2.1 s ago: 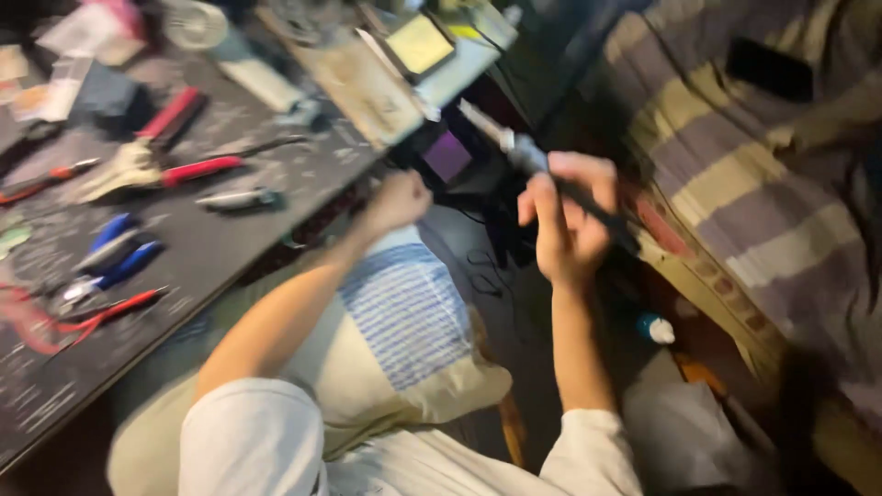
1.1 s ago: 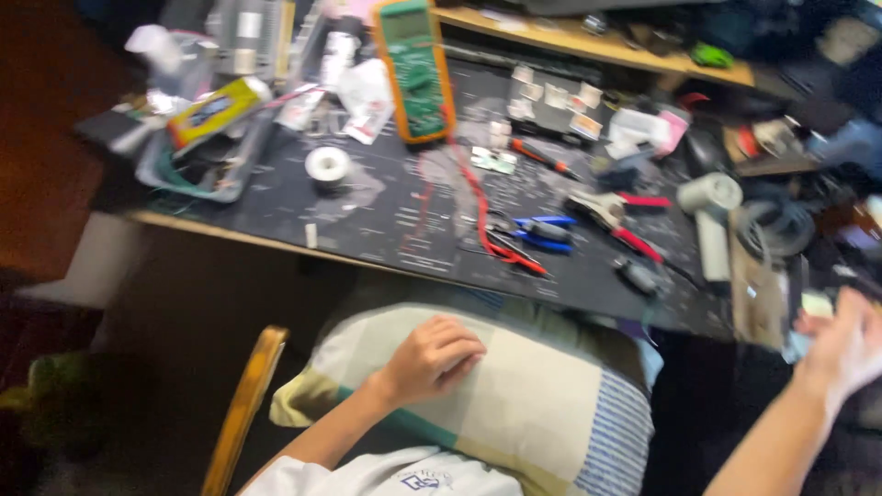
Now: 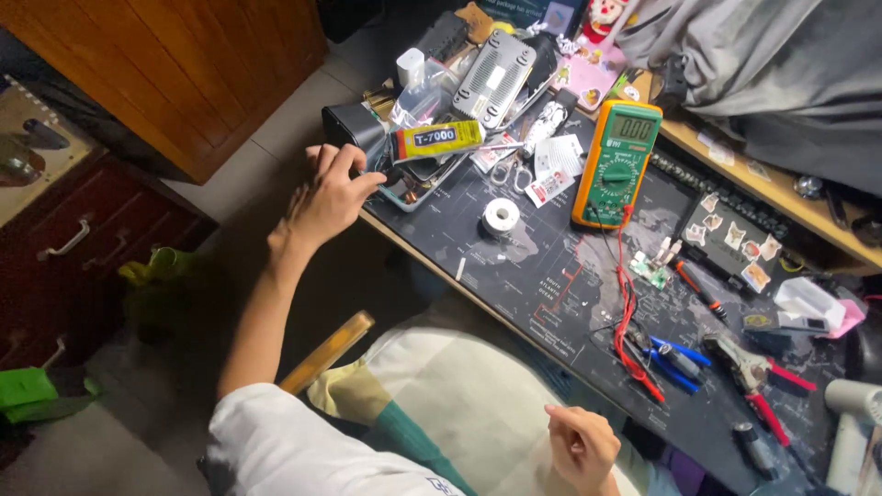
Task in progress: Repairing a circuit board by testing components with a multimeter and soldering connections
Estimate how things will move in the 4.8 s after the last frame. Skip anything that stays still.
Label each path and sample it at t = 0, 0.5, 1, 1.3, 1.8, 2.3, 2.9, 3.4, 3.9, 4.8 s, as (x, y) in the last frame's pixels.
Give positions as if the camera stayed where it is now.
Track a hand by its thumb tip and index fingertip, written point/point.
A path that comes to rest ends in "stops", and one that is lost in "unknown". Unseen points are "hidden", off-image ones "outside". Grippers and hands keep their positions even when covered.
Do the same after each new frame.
long green wire with white connector: hidden (355, 114) (489, 186) (574, 232) (725, 314) (729, 318) (732, 317) (665, 286) (624, 290) hidden
left hand: (375, 183)/(382, 179) (346, 73)/(348, 75) (499, 176)/(504, 181) (608, 294)/(622, 299) (664, 273)/(679, 280) (673, 267)/(684, 270) (657, 290)/(678, 299) (674, 234)/(662, 245) (649, 198)/(657, 210) (610, 286)/(624, 276)
right hand: (554, 418)/(548, 411) (512, 430)/(499, 426) (563, 375)/(583, 360) (629, 320)/(629, 302) (783, 348)/(772, 341) (822, 372)/(794, 366) (782, 352)/(762, 344) (682, 331)/(674, 323) (615, 329)/(602, 322) (638, 346)/(650, 321)

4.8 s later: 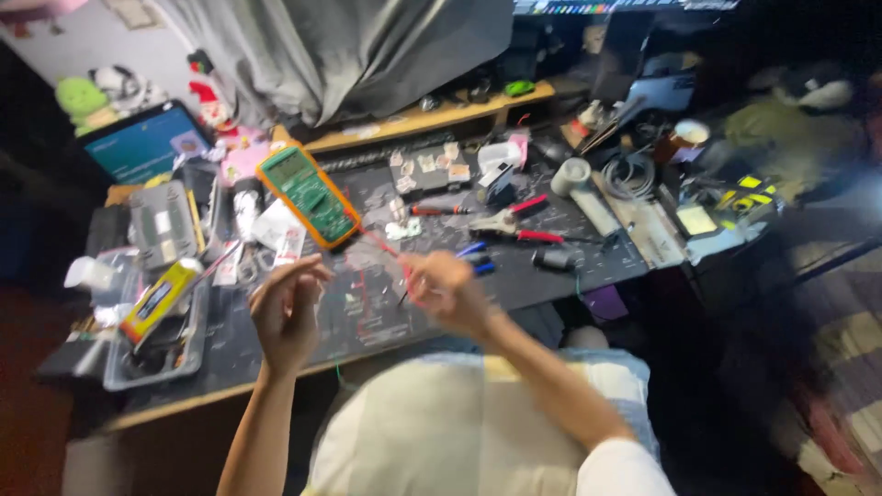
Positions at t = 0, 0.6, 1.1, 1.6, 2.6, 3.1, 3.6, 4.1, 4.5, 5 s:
long green wire with white connector: hidden hidden hidden (411, 212) (385, 222) hidden hidden hidden hidden (365, 240)
gray cylindrical battery cell: (477, 259) (477, 259) (477, 259) (477, 259) (477, 259) (477, 259) (477, 259) (477, 259) (469, 262) (449, 238)
left hand: (315, 274)/(324, 258) (331, 255)/(329, 254) (374, 230)/(364, 222) (392, 238)/(387, 226) (376, 223)/(376, 227) (369, 225)/(372, 233) (400, 260)/(398, 251) (390, 239)/(392, 239) (372, 224)/(375, 224) (365, 219)/(367, 218)
right hand: (415, 279)/(402, 258) (464, 242)/(460, 243) (464, 254)/(465, 246) (442, 222)/(438, 215) (402, 241)/(396, 227) (403, 276)/(407, 273) (414, 245)/(416, 243) (431, 234)/(434, 236) (460, 269)/(464, 255) (447, 246)/(447, 230)

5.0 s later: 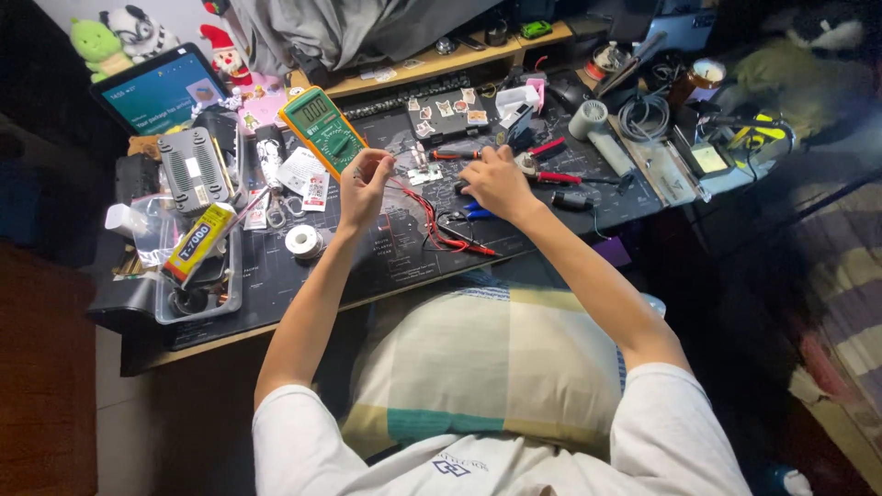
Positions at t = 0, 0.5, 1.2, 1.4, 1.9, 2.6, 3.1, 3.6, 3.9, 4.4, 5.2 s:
long green wire with white connector: (393, 179) (381, 180) (366, 182) (363, 183) (360, 185) (366, 181) hidden hidden hidden hidden hidden
blue-handled flush cutters: (474, 212) (479, 210) (437, 173) (428, 163) (421, 161) (423, 171) (426, 171) (419, 173) (417, 173) (479, 184) (513, 201)
left hand: (392, 158)/(394, 157) (395, 164)/(396, 160) (392, 163)/(396, 166) (387, 163)/(392, 169) (383, 164)/(389, 169) (397, 153)/(398, 145) (402, 155)/(401, 153) (393, 148)/(396, 151) (385, 144)/(389, 148) (328, 141)/(327, 143) (351, 176)/(337, 109)
right hand: (465, 190)/(466, 175) (484, 217)/(482, 193) (433, 180)/(447, 185) (427, 173)/(441, 183) (421, 174)/(435, 183) (424, 182)/(436, 184) (418, 180)/(421, 166) (414, 180)/(416, 168) (413, 182)/(415, 172) (472, 193)/(473, 175) (536, 183)/(518, 150)

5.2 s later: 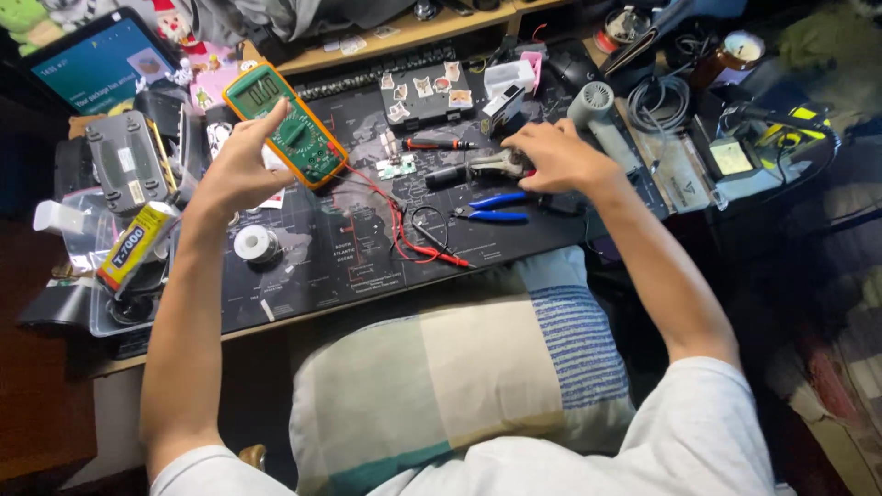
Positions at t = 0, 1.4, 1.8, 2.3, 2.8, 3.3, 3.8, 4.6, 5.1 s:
short green wire piece: hidden hidden hidden hidden hidden hidden hidden (339, 100) (375, 122)
red-handled wire stripper: (515, 163) (394, 158) (386, 150) (389, 144) (384, 144) (389, 148) (386, 144) (436, 104) (538, 132)
left hand: (302, 179)/(282, 99) (357, 123)/(363, 121) (350, 114)/(357, 113) (346, 105)/(360, 107) (341, 103)/(351, 108) (339, 102)/(349, 108) (332, 97)/(347, 109) (349, 89)/(352, 92) (382, 122)/(377, 115)
right hand: (524, 183)/(505, 143) (389, 182)/(371, 143) (378, 171)/(358, 139) (376, 171)/(365, 149) (374, 168)/(362, 157) (379, 170)/(365, 154) (362, 170)/(362, 154) (409, 91)/(416, 109) (531, 145)/(514, 114)

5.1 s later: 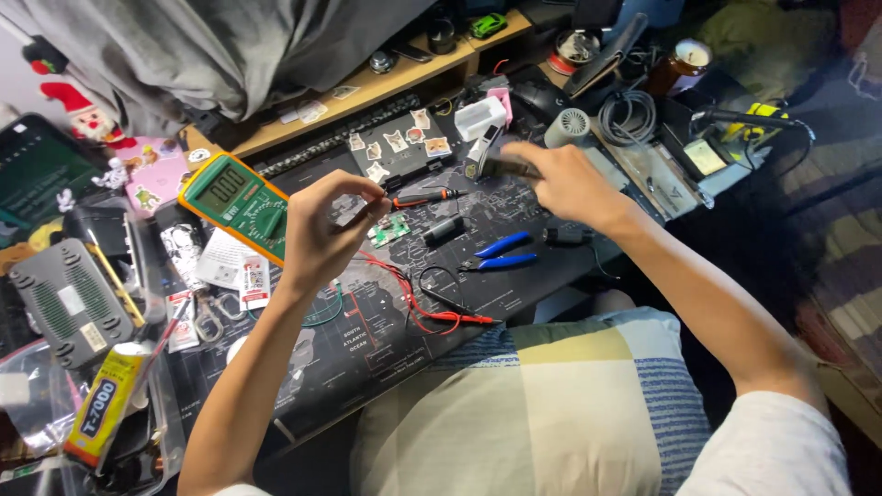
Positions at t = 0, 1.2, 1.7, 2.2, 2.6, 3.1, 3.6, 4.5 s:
short green wire piece: (382, 201) (441, 235) (443, 239) (454, 231) (425, 228) (407, 216) (428, 232) (442, 227)
left hand: (389, 199)/(384, 193) (436, 238)/(443, 243) (443, 246)/(435, 239) (436, 242)/(439, 210) (421, 222)/(413, 215) (409, 218)/(395, 214) (428, 236)/(424, 226) (435, 231)/(438, 226)
right hand: (530, 181)/(505, 153) (449, 230)/(446, 233) (453, 230)/(454, 234) (472, 228)/(470, 229) (442, 228)/(440, 218) (440, 223)/(434, 210) (456, 226)/(451, 205) (454, 220)/(445, 204)

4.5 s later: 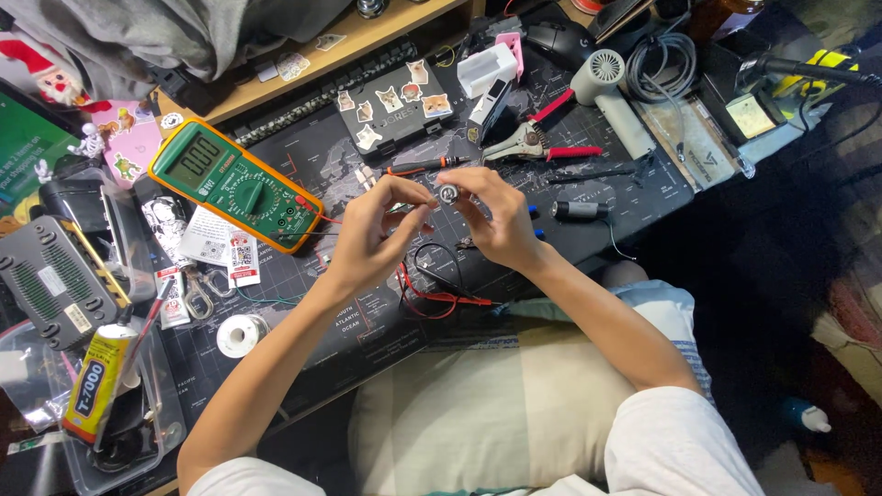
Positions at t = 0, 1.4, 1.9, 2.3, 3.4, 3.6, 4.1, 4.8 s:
black soldering iron: (816, 70) (816, 70) (816, 70) (816, 70) (692, 167) (670, 184) (539, 188) (537, 186)
gray cylindrical battery cell: (449, 194) (444, 207) (449, 211) (455, 213) (456, 209) (456, 210) stops
left hand: (426, 210)/(430, 204) (431, 225)/(422, 225) (439, 227)/(434, 225) (441, 221)/(438, 231) stops
right hand: (448, 197)/(438, 179) (455, 216)/(439, 179) (449, 221)/(444, 219) (471, 216)/(473, 209) (837, 230)/(780, 176) (701, 206)/(670, 205) (549, 196)/(548, 204) (554, 186)/(550, 200)

